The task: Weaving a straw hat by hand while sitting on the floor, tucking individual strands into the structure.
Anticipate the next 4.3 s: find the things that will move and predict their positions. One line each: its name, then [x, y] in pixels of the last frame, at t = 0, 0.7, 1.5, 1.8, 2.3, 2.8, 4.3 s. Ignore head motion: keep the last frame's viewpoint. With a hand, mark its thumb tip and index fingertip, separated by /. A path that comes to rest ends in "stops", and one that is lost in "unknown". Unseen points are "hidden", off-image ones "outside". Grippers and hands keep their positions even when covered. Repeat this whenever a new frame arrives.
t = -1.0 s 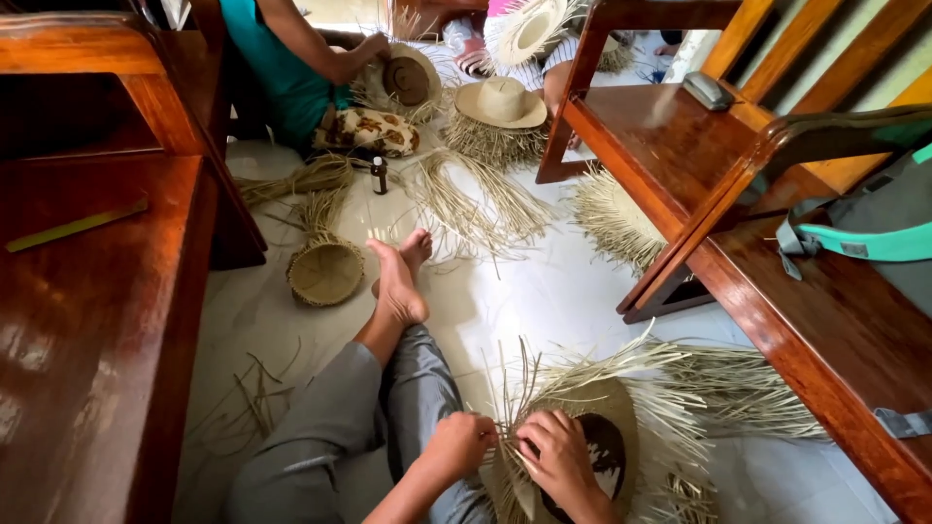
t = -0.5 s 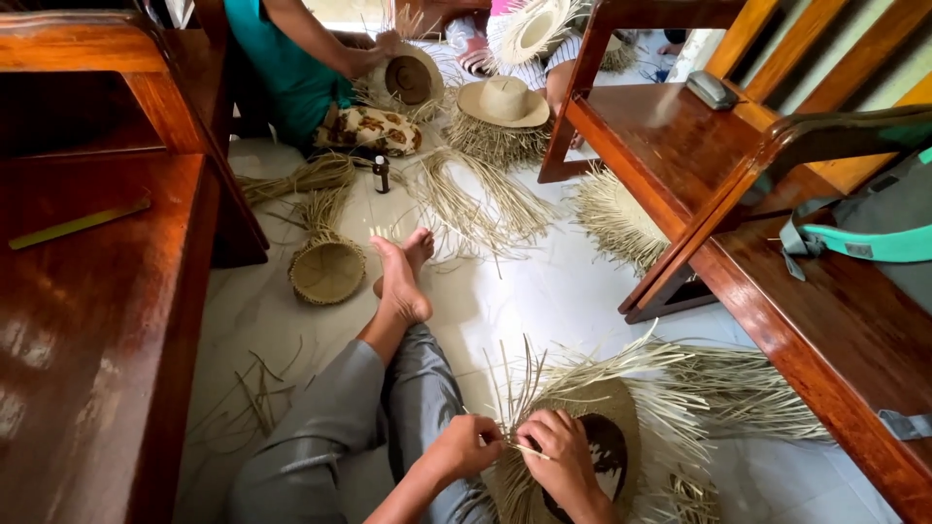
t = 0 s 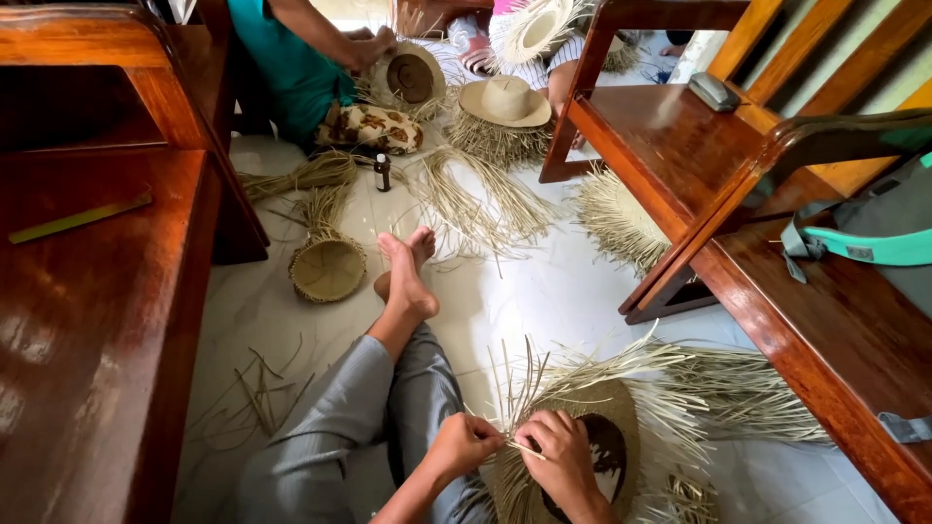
right hand: [525, 439]/[524, 440] [509, 434]/[506, 428] [513, 456]/[501, 447] [515, 454]/[507, 451] [503, 427]/[507, 422] [513, 444]/[505, 439] [506, 466]/[505, 462]

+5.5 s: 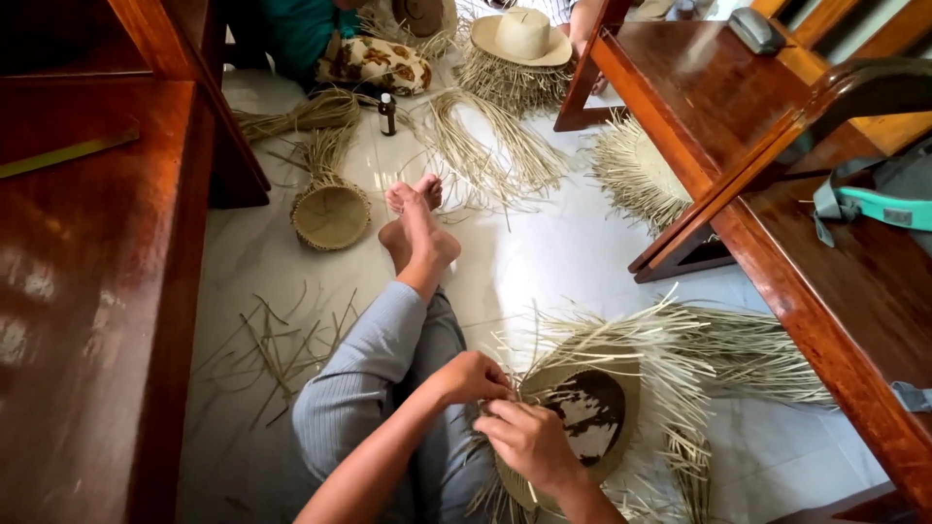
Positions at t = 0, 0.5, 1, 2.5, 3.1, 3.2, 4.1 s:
left hand: [506, 396]/[505, 392] [493, 392]/[493, 392] [477, 391]/[480, 390] [495, 388]/[496, 392] stops
right hand: [490, 427]/[481, 423] [502, 402]/[514, 404] [503, 408]/[510, 406] [521, 385]/[524, 382] [520, 388]/[525, 385] [519, 387]/[525, 385] [514, 392]/[506, 390]

